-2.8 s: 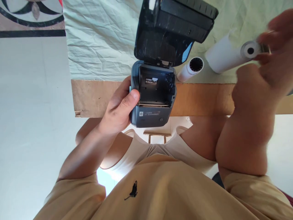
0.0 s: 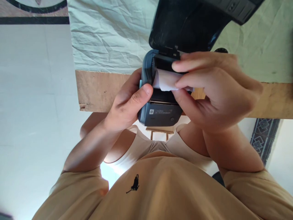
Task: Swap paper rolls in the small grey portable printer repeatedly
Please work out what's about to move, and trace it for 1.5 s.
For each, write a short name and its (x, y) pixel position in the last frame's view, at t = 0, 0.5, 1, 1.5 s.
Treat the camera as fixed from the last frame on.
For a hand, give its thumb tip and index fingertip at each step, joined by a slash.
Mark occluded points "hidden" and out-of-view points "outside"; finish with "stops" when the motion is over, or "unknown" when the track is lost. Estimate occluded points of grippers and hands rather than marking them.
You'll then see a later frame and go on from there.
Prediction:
small grey portable printer: (164, 88) (165, 89) (170, 89) (163, 87)
thick white paper roll: (169, 80) (168, 92) hidden hidden
left hand: (143, 85)/(158, 70) (157, 113)/(150, 53) (153, 124)/(154, 53) (153, 100)/(156, 73)
right hand: (181, 85)/(178, 95) (166, 121)/(169, 112) unknown

